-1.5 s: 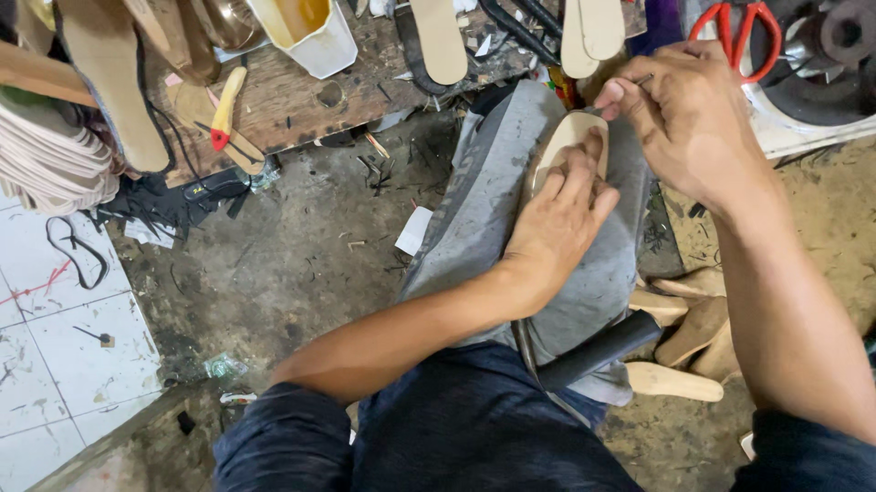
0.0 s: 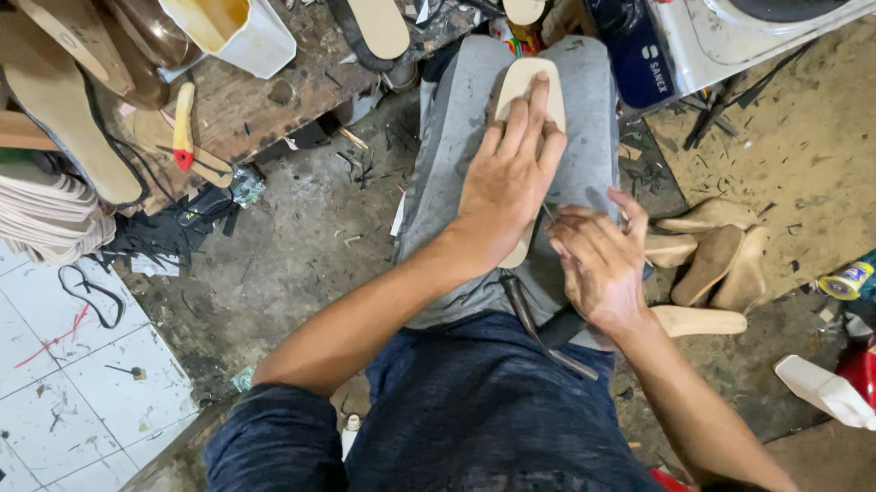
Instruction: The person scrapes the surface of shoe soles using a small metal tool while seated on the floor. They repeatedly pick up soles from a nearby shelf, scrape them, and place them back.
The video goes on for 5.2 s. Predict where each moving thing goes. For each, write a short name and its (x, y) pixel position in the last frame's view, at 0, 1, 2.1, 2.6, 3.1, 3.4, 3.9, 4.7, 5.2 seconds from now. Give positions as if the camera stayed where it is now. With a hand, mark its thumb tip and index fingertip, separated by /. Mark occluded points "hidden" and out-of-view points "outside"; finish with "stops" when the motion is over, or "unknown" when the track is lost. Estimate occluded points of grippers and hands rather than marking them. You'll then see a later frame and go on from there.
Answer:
beige sole: (526, 153) (531, 152) (542, 163) (538, 174) (589, 170) (594, 168) (592, 164) (610, 131) outside
bronze shoe on a last: hidden hidden (502, 263) (495, 208) (478, 120) (452, 95) (460, 96) (459, 193) (471, 217)
small thin metal tool: (549, 212) (509, 289) (492, 261) (547, 214) hidden hidden hidden hidden hidden
left hand: (539, 160)/(547, 123) (532, 154)/(545, 123) (526, 173)/(560, 126) (506, 102)/(518, 89) (403, 40)/(429, 31) (376, 9)/(415, 15) (387, 13)/(414, 11) (391, 138)/(415, 118) (419, 165)/(441, 160)
right hand: (558, 235)/(555, 234) (506, 312)/(506, 301) (508, 248)/(505, 234) (514, 222)/(570, 157) (563, 209)/(607, 162) (566, 207)/(609, 164) (563, 202)/(608, 159) (594, 160)/(604, 125) outside

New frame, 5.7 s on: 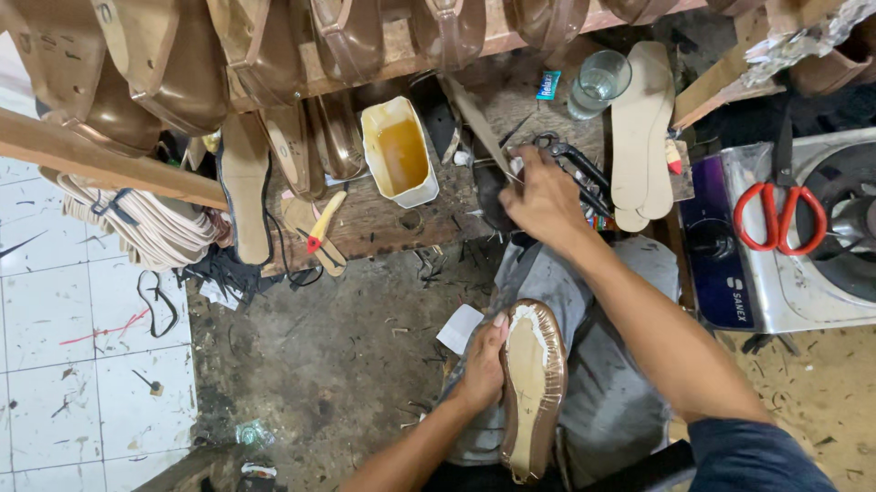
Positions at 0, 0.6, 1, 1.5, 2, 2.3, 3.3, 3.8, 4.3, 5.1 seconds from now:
beige sole: (480, 127) (694, 96) (646, 136) stops
bronze shoe on a last: (531, 388) (539, 390) (536, 379) (532, 381) (644, 442) (673, 425) outside outside hidden hidden
bronze shoe on a last: (293, 148) (293, 148) (293, 148) (293, 148) (293, 148) (293, 148) (293, 148) (293, 148) (293, 148) (266, 138)
left hand: (496, 322)/(516, 332) (505, 327)/(518, 321) (503, 319)/(522, 319) (497, 303)/(532, 303) (613, 374)/(662, 351) (636, 401)/(660, 345) outside/(743, 337) outside unknown
right hand: (506, 195)/(521, 147) (679, 183)/(698, 149) (577, 165)/(566, 146) (626, 371)/(622, 342) outside/(616, 416) (634, 479)/(637, 406) outside (587, 395)/(589, 372) (660, 391)/(657, 370) (616, 345)/(610, 327)

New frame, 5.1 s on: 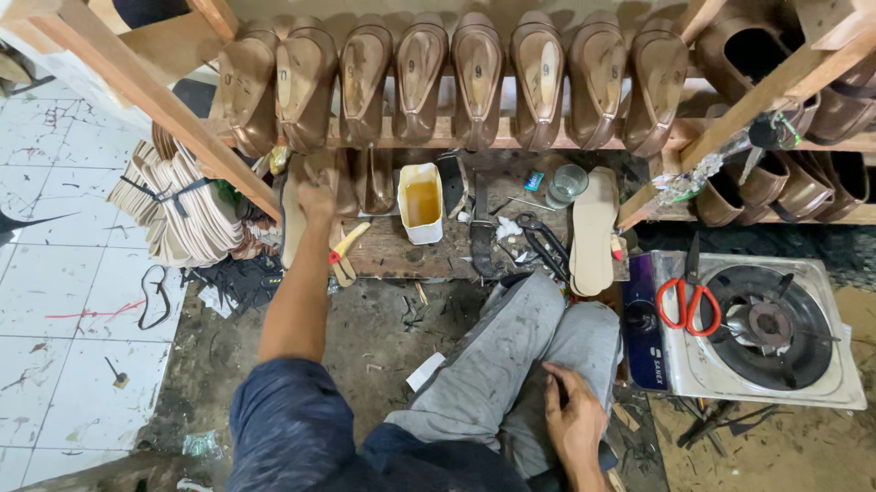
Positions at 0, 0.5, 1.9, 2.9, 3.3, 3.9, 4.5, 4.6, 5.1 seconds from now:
bronze shoe on a last: (319, 175) (379, 314) (562, 334) (565, 343) (552, 382) (573, 449) (573, 470) stops
left hand: (325, 161)/(311, 160) (351, 343)/(361, 340) (518, 230)/(584, 240) (576, 319)/(576, 283) (541, 352)/(551, 323) (569, 412)/(581, 381) (601, 436)/(616, 432) (606, 439)/(622, 436) (610, 432)/(626, 433)
right hand: (552, 378)/(550, 364) (507, 405)/(511, 376) (628, 461)/(552, 410) (547, 440)/(554, 401) (555, 419)/(587, 386) (621, 426)/(621, 405) (626, 455)/(628, 444) stops

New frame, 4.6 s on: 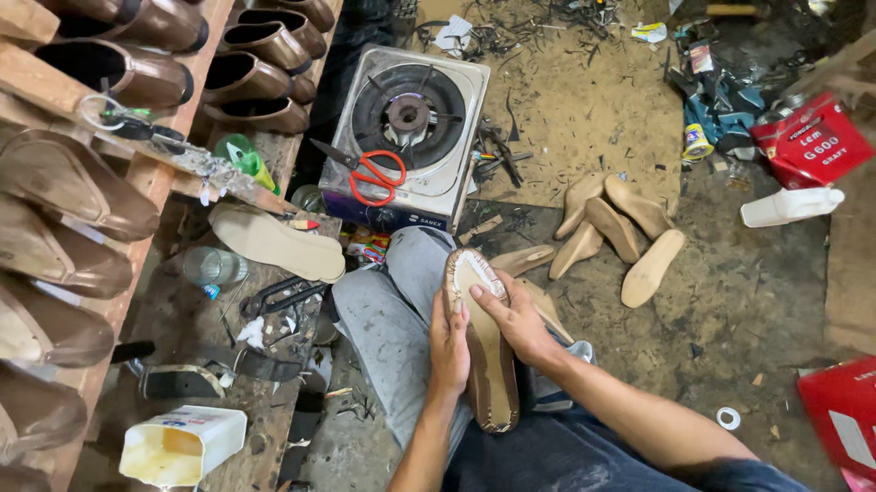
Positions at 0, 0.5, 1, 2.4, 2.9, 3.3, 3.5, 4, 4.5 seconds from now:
bronze shoe on a last: (482, 339) (477, 334) (469, 343) (491, 405) (499, 398) (465, 382) (440, 384) (434, 398) (426, 388)
left hand: (457, 305)/(461, 283) (453, 298)/(460, 278) (430, 303)/(440, 284) (505, 404)/(447, 367) (509, 391)/(456, 362) (466, 375)/(425, 352) (440, 377)/(403, 352) (422, 389)/(406, 362) (413, 380)/(405, 358)
right hand: (476, 290)/(475, 275) (473, 285)/(473, 271) (475, 357)/(489, 291) (565, 485)/(526, 389) (561, 463)/(529, 380) (534, 393)/(506, 373) (533, 396)/(494, 383) (526, 381)/(493, 381) (517, 361)/(490, 368)

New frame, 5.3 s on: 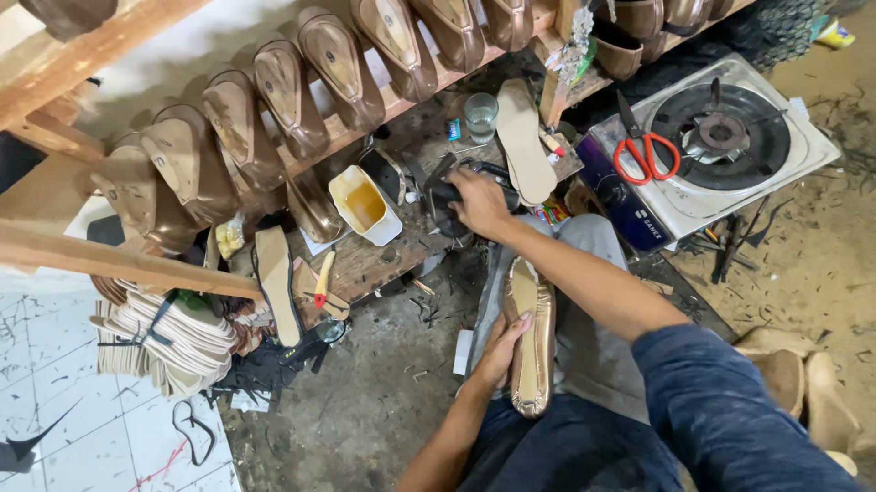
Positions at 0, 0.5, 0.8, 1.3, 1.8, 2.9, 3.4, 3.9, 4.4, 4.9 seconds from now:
bronze shoe on a last: (530, 335) (522, 331) (522, 335) (545, 330) (542, 330) (552, 329) (553, 330) (510, 261) (443, 163) (448, 161)
black-handled hammer: (468, 194) (445, 200) (454, 194) (454, 194) (454, 194) (454, 194) (454, 194) (454, 194) hidden hidden
left hand: (527, 317)/(529, 303) (519, 318)/(524, 303) (522, 318)/(524, 302) (549, 324)/(537, 293) (541, 311)/(534, 291) (540, 306)/(522, 296) (540, 305)/(529, 293) (507, 251)/(486, 231) (460, 147)/(410, 128) (473, 186)/(445, 157)
right hand: (450, 205)/(446, 178) (430, 211)/(422, 186) (526, 284)/(528, 260) (538, 381)/(565, 320) (538, 378)/(565, 319) (548, 372)/(573, 321) (551, 372)/(573, 319) (552, 340)/(558, 289) (596, 321)/(589, 310) (595, 321)/(588, 311)

